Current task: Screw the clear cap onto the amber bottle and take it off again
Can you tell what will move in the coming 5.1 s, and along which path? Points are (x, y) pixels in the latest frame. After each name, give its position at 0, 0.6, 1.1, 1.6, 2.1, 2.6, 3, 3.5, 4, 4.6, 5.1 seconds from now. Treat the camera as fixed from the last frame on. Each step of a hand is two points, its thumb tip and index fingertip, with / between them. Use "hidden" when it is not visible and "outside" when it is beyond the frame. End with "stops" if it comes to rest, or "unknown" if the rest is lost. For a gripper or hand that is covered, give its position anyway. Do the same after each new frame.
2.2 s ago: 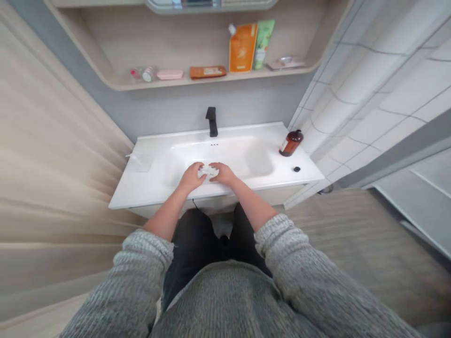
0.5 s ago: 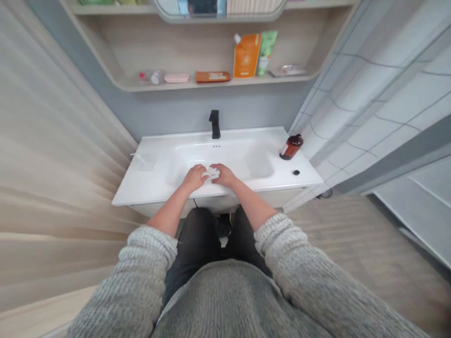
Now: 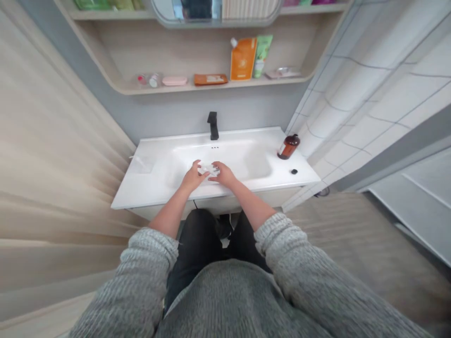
amber bottle with white label: (288, 146) (288, 146) (288, 146) (288, 146) (288, 146) (288, 146) (288, 146) (288, 146) (285, 150) (280, 154) (244, 200)
small black screw cap: (294, 172) (294, 172) (294, 172) (294, 172) (295, 171) (254, 172) (213, 173) (209, 170) (208, 169) (209, 172) (228, 187)
clear pump bottle: (209, 170) (185, 167) (136, 172) (137, 179) stops
left hand: (208, 173)/(201, 161) (191, 171)/(178, 159) (146, 179)/(127, 172) (206, 180)/(202, 172) (205, 181)/(201, 175) (203, 180)/(206, 173) (214, 175)/(214, 170) (212, 173)/(209, 170) (209, 169)/(207, 168) (211, 169)/(208, 170) (229, 188)/(227, 183)
right hand: (209, 180)/(211, 165) (207, 178)/(210, 163) (213, 174)/(211, 171) (224, 167)/(222, 162) (289, 173)/(297, 168) (243, 165)/(246, 165) (210, 169)/(214, 175) (248, 164)/(250, 163) unknown

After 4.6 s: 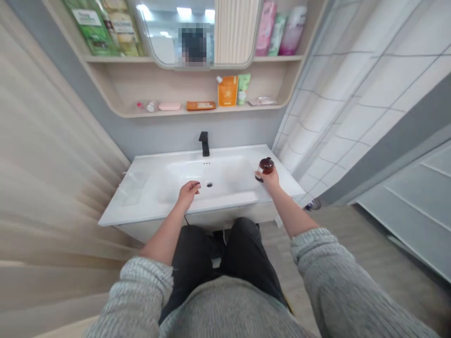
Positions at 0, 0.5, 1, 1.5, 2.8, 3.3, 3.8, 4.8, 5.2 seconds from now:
amber bottle with white label: (265, 169) (229, 214) (217, 235) (223, 231) (227, 225) (226, 227) (259, 183) (272, 164) (273, 162)
small black screw cap: (199, 186) (211, 198) (208, 222) (216, 220) (221, 224) (221, 222) (263, 172) (278, 154) (278, 153)
left hand: (201, 183)/(199, 184) (214, 199)/(213, 195) (214, 220)/(210, 221) (221, 215)/(210, 216) (216, 219)/(233, 208) (223, 217)/(224, 214) (188, 195)/(186, 191) (186, 194)/(181, 197) (182, 196)/(181, 198)
right hand: (256, 172)/(265, 168) (220, 223)/(226, 199) (209, 249)/(213, 220) (212, 244)/(217, 220) (216, 237)/(219, 212) (218, 242)/(218, 213) (250, 187)/(257, 179) (260, 173)/(267, 168) (228, 193)/(229, 191)

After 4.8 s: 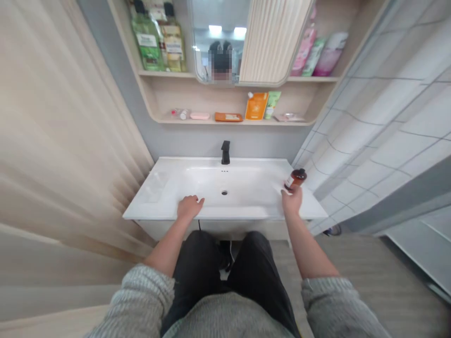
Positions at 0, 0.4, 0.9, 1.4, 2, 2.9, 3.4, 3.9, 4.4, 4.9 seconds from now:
amber bottle with white label: (295, 181) (295, 180) (295, 180) (295, 180) (295, 180) (295, 180) (295, 180) (295, 180) (264, 190) (222, 204)
small black screw cap: (302, 172) (302, 171) (302, 171) (302, 171) (302, 171) (302, 171) (302, 171) (302, 171) (267, 180) (226, 191)
clear pump bottle: (151, 192) (151, 192) (151, 192) (151, 188) (161, 187) (242, 202) (304, 200) (299, 200) stops
left hand: (203, 199)/(197, 202) (199, 201)/(197, 202) (163, 195)/(168, 204) (159, 193)/(141, 188) (169, 193)/(154, 188) (237, 206)/(233, 192) (207, 199)/(203, 198) (206, 199)/(203, 201) (205, 200)/(203, 201) (228, 214)/(218, 192)
right hand: (280, 188)/(287, 184) (244, 204)/(245, 202) (247, 201)/(246, 200) (247, 201)/(246, 201) (247, 202)/(246, 202) (241, 207)/(249, 193) (290, 198)/(306, 198) (298, 173)/(307, 169) unknown

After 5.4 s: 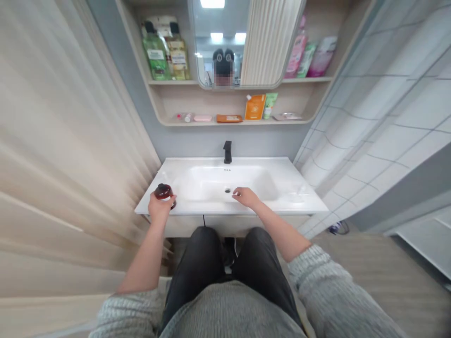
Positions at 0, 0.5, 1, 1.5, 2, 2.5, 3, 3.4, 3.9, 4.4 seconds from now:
amber bottle with white label: (165, 196) (185, 197) (227, 198) (228, 199) (229, 203) (228, 202) stops
small black screw cap: (161, 187) (180, 187) (226, 190) (230, 188) (218, 186) (205, 184) (193, 181) (165, 191) (168, 190) (169, 188)
left hand: (176, 196)/(161, 193) (193, 198)/(181, 192) (222, 190)/(225, 185) (232, 190)/(227, 190) (234, 190)/(230, 188) (231, 190)/(229, 188) (197, 183)/(194, 181) (168, 192)/(165, 191) (169, 192)/(163, 189) (167, 193)/(164, 193)
right hand: (232, 195)/(232, 196) (219, 211)/(216, 194) (219, 210)/(223, 192) stops

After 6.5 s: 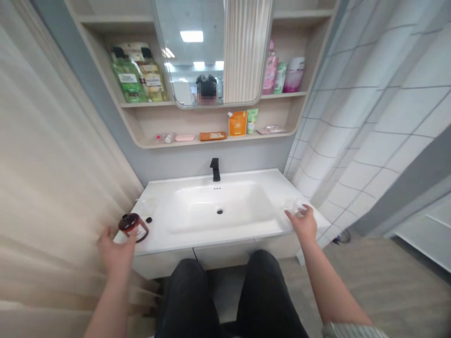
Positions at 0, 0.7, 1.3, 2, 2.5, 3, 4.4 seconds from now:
clear pump bottle: (295, 208) (232, 254) (229, 249) (224, 256) (224, 257) (224, 257) (230, 267)
left hand: (134, 228)/(113, 225) (224, 248)/(233, 236) (226, 247)/(228, 231) (226, 254)/(221, 229) (227, 257)/(224, 232) (224, 256)/(225, 235) (219, 239)/(220, 245)
right hand: (286, 210)/(302, 206) (231, 266)/(230, 238) (226, 269)/(226, 239) (223, 276)/(220, 243) (223, 278)/(219, 243) (222, 274)/(220, 242) unknown

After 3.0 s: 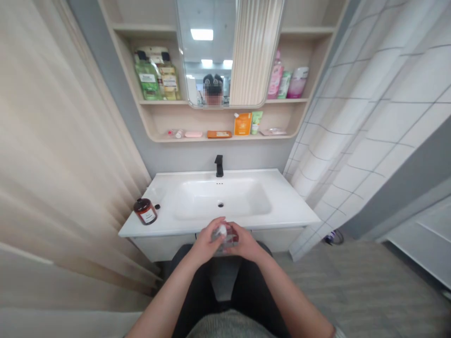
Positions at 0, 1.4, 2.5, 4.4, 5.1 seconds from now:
amber bottle with white label: (146, 211) (146, 211) (146, 211) (145, 210) (172, 203)
clear pump bottle: (225, 237) (230, 244) (282, 201) (235, 204) (234, 206)
left hand: (225, 237)/(226, 221) (222, 223)/(222, 229) (198, 214)/(194, 215) (155, 207)/(132, 204) (180, 203)/(166, 196)

